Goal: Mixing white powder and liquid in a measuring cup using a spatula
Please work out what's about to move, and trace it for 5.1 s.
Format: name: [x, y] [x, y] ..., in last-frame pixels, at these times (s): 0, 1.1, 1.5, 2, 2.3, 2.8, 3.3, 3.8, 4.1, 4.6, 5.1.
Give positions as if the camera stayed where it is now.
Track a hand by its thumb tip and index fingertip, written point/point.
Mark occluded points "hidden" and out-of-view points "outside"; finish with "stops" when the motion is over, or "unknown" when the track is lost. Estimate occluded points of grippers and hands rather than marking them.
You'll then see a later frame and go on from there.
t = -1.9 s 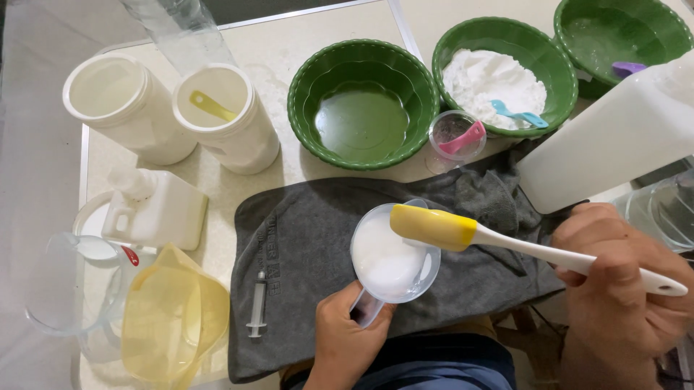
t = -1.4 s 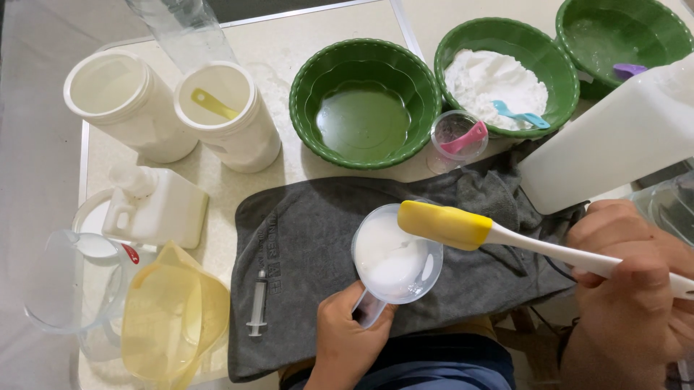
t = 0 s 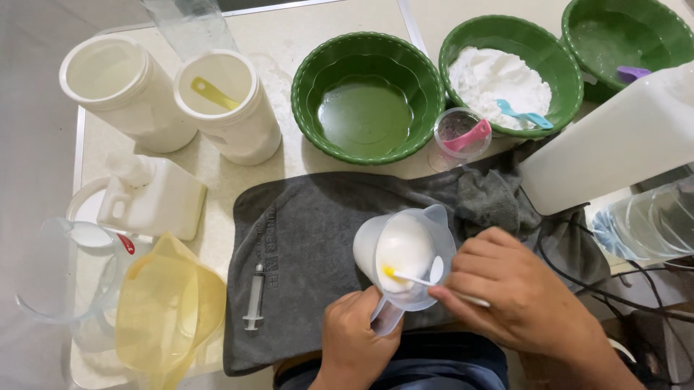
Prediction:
yellow spatula with white handle: [429, 284] [444, 272] [445, 249] [451, 285] [450, 283] [440, 278] [430, 269] [446, 254] [448, 255] [438, 275] [418, 285]
right hand: [430, 288]/[454, 290] [448, 274]/[463, 282] [443, 266]/[455, 269] [454, 290]/[472, 289] [452, 283]/[468, 288] [449, 275]/[466, 288] [435, 278]/[454, 283] [445, 265]/[459, 272] [444, 265]/[458, 270] [438, 273]/[462, 284] [424, 285]/[444, 288]

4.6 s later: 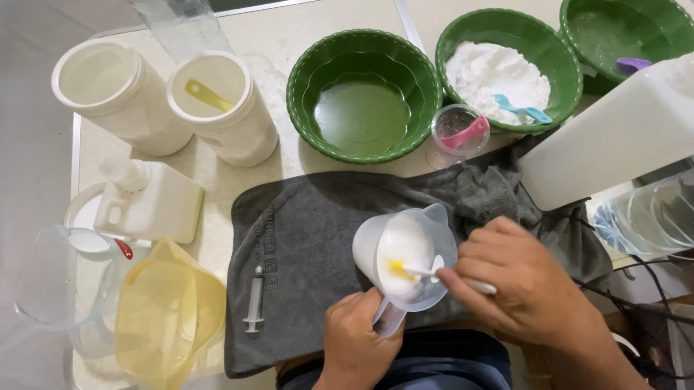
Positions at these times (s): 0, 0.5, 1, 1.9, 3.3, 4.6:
yellow spatula with white handle: [437, 275] [417, 285] [434, 251] [449, 262] [454, 267] [444, 260]
right hand: [437, 273]/[461, 284] [423, 286]/[443, 289] [432, 269]/[447, 273] [475, 244]/[473, 273] [478, 275]/[491, 280] [515, 292]/[468, 272]

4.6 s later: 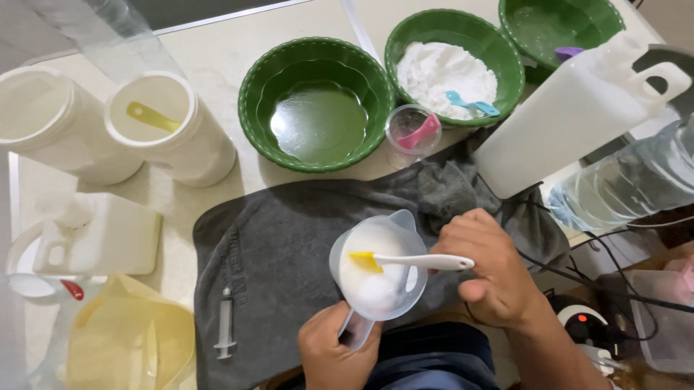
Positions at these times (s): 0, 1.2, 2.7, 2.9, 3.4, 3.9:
clear plastic measuring cup with white mixture: [378, 268] [352, 269] [377, 264] [386, 267] [372, 265] [370, 266]
yellow spatula with white handle: [406, 260] [383, 275] [407, 270] [416, 274] [404, 268] [400, 268]
tall white plastic jerrycan: [575, 117] [484, 205] [495, 192] [576, 148] [589, 109] [566, 116]
left hand: [371, 306]/[352, 340] [355, 314]/[319, 349] [377, 312]/[340, 346] [385, 311]/[353, 344] [376, 309]/[348, 338] [372, 307]/[342, 341]
right hand: [470, 285]/[432, 268] [468, 233]/[511, 193] [474, 216]/[508, 182] [522, 171]/[624, 124] [547, 115]/[653, 93] [542, 174]/[611, 165]

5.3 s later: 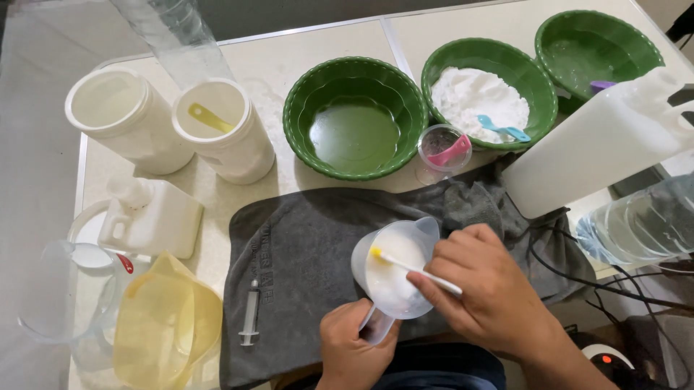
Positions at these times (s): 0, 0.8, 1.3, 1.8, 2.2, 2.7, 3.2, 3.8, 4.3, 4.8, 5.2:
yellow spatula with white handle: [411, 268] [428, 285] [417, 271] [426, 291] [437, 276] [426, 263] [425, 289] [424, 272] [435, 280] [420, 277] [424, 290]
left hand: [399, 306]/[369, 336] [403, 307]/[379, 330] stops
right hand: [414, 281]/[433, 291] [431, 284]/[463, 299] [421, 285]/[446, 297] [429, 292]/[452, 303] [437, 280]/[462, 293] [429, 276]/[451, 286] [428, 291]/[456, 303] [428, 283]/[454, 295] [435, 283]/[464, 297] [425, 287]/[453, 298] [429, 294]/[457, 306]

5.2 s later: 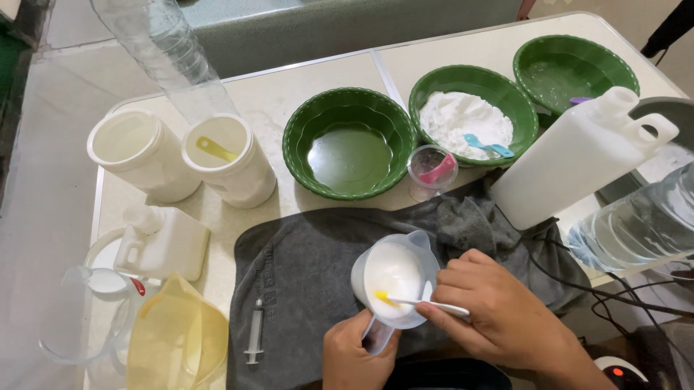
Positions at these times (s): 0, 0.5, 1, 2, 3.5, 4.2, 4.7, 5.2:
yellow spatula with white handle: [416, 302] [428, 280] [411, 299] [419, 280] [415, 297] [423, 281] [429, 305] [435, 298]
right hand: [421, 306]/[449, 317] [429, 289]/[450, 299] [417, 306]/[441, 313] [422, 297]/[442, 303] [423, 305]/[442, 315] [429, 294]/[446, 302] [437, 309]/[464, 320] [440, 306]/[455, 311]

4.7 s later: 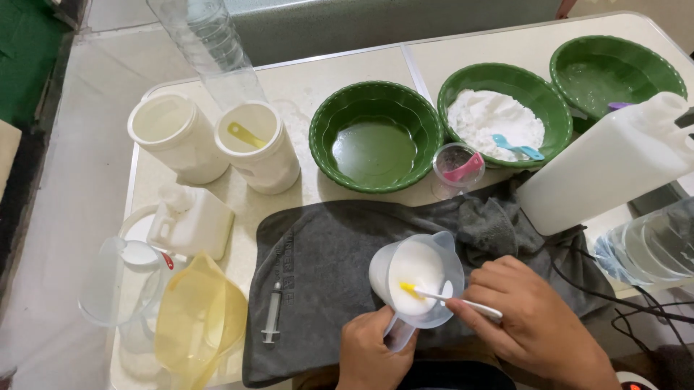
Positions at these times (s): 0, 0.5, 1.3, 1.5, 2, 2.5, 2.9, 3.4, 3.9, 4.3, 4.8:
yellow spatula with white handle: [445, 298] [450, 292] [451, 288] [445, 271] [438, 291] [455, 283] [454, 273] [436, 294] [455, 281] [454, 270] [444, 295]
right hand: [453, 303]/[478, 316] [455, 300]/[470, 306] [457, 293]/[475, 303] [450, 284]/[466, 290] [447, 298]/[470, 309] [458, 285]/[481, 302] [456, 281]/[474, 292] [445, 299]/[465, 311] [457, 283]/[481, 301] [455, 281]/[475, 295] [451, 295]/[475, 309]

